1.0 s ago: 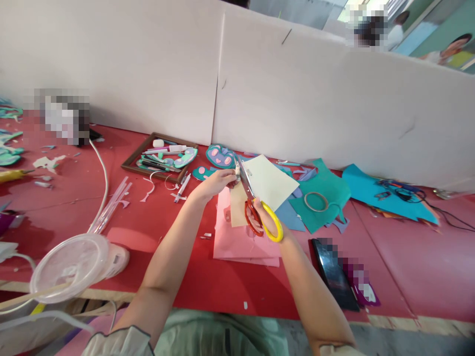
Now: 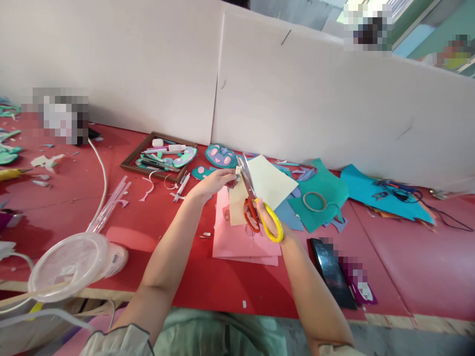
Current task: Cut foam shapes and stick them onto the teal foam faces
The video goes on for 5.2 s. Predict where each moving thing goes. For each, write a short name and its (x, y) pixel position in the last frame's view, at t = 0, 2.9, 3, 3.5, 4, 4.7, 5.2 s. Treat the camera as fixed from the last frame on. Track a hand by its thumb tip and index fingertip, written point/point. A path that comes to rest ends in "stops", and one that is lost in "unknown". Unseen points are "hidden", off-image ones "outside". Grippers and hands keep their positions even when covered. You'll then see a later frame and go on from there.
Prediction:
red and yellow scissors: hidden (289, 194) (285, 194) (255, 194) (252, 193) (259, 193) (258, 194)
cream foam sheet: (266, 185) (273, 202) (272, 202) (277, 202) stops
small cream foam cutout: hidden hidden hidden (236, 174) (239, 200) stops
left hand: (238, 178)/(238, 183) (230, 202)/(229, 205) (230, 202)/(229, 205) (237, 183)/(236, 188) (241, 205)/(235, 210) (242, 208)/(239, 208) (237, 204)/(236, 205)

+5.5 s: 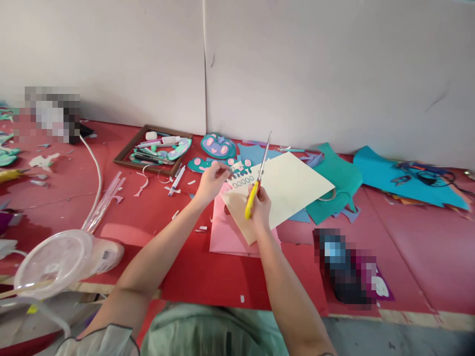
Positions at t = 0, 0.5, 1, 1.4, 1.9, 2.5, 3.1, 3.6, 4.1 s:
red and yellow scissors: (257, 184) (244, 193) (239, 196) stops
small cream foam cutout: (229, 170) (226, 147) (231, 153) (234, 158) (233, 158) (233, 158) (232, 158) (230, 160) (229, 161)
left hand: (228, 173)/(228, 175) (219, 155)/(219, 157) (224, 162)/(226, 160) (231, 164)/(231, 165) (230, 164)/(230, 166) (229, 164)/(230, 165) (227, 165)/(228, 165) stops
right hand: (248, 188)/(251, 193) (240, 194)/(231, 197) (234, 199)/(230, 205) (238, 196)/(233, 206) (239, 197)/(233, 207) (238, 197)/(237, 208) (238, 197)/(236, 208) (235, 199)/(234, 209) (233, 199)/(232, 208)

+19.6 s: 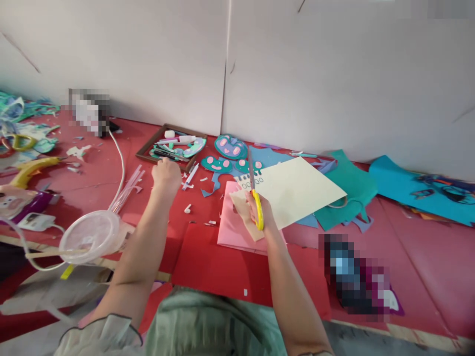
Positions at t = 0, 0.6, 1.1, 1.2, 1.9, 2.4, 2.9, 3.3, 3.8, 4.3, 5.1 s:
red and yellow scissors: (254, 192) (290, 186) (291, 194) stops
left hand: (175, 172)/(178, 173) (238, 192)/(238, 194) (236, 192)/(239, 194) (236, 191)/(239, 193) (238, 189)/(237, 191) (238, 190)/(238, 190) (233, 190)/(235, 191) (234, 189)/(236, 191) (235, 190)/(236, 191) (235, 190)/(237, 192) (206, 164)/(213, 157)
right hand: (243, 192)/(246, 202) (284, 193)/(290, 196) (290, 200)/(298, 205) (297, 199)/(299, 203) (242, 185)/(241, 189) (241, 187)/(242, 190) (240, 187)/(241, 190) (240, 187)/(240, 190) (240, 187)/(240, 190) (241, 187)/(241, 190) (246, 183)/(245, 187)

